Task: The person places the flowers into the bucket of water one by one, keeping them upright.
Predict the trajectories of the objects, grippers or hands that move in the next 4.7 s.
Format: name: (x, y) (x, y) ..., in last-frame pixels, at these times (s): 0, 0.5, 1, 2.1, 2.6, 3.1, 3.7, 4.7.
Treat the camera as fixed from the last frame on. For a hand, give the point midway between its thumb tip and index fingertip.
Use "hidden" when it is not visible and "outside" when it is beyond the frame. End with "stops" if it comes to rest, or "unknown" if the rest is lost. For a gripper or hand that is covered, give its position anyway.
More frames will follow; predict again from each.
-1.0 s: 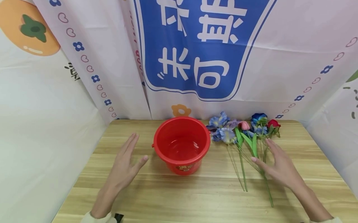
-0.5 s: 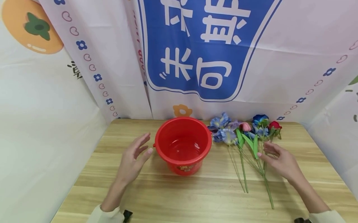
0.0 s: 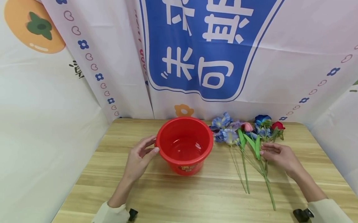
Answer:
pink tulip: (258, 155) (257, 155) (258, 150) (252, 127) (245, 116) (236, 104) (227, 93) (202, 110)
right hand: (255, 148) (252, 149) (253, 145) (249, 123) (242, 113) (234, 100) (225, 89) (199, 106)

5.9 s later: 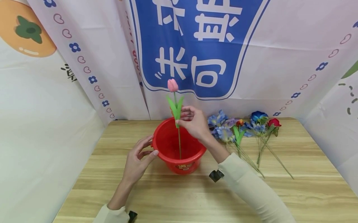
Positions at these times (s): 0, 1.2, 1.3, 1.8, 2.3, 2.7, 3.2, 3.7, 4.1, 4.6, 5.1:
purple iris: (230, 123) (230, 123) (230, 123) (230, 123) (230, 123) (230, 123) (230, 123) (230, 123) (230, 123) (228, 120) (236, 110)
right hand: (173, 116) (200, 107) (206, 109) (232, 121) (245, 127) (242, 133) (238, 140) (236, 145) (235, 148) (237, 144) (240, 139)

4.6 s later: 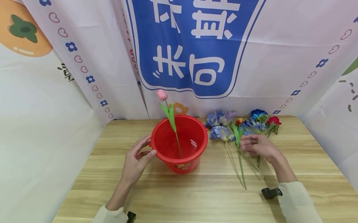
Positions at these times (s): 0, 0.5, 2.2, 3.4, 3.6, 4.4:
purple iris: (227, 118) (235, 109) (244, 65) (193, 72) (188, 78) (175, 89)
right hand: (236, 143) (240, 138) (227, 108) (187, 112) (183, 115) (173, 123)

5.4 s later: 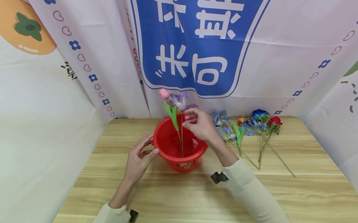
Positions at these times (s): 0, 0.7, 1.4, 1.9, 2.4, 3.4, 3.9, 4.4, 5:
blue iris: (219, 119) (219, 119) (219, 119) (219, 119) (219, 119) (224, 116) (230, 106) (231, 98) (228, 91)
right hand: (179, 119) (208, 117) (228, 126) (230, 131) (229, 136) (227, 139) (228, 131) (227, 127) (222, 122)

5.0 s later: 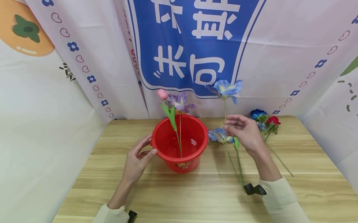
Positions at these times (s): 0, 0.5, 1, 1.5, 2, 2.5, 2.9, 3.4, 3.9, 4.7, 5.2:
blue iris: (225, 91) (217, 77) (213, 62) (189, 65) (161, 80) (151, 93) (154, 101) (153, 109) (156, 113) stops
right hand: (220, 122) (210, 113) (202, 100) (185, 103) (167, 114) (160, 124) (161, 131) (163, 133) (163, 127) (207, 120) (221, 129)

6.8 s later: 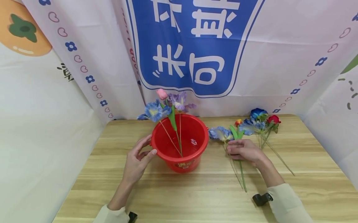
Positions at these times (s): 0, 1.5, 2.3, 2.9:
blue iris: (222, 134) (224, 95) (208, 75) (194, 85)
right hand: (223, 146) (217, 115) (201, 98) (189, 104)

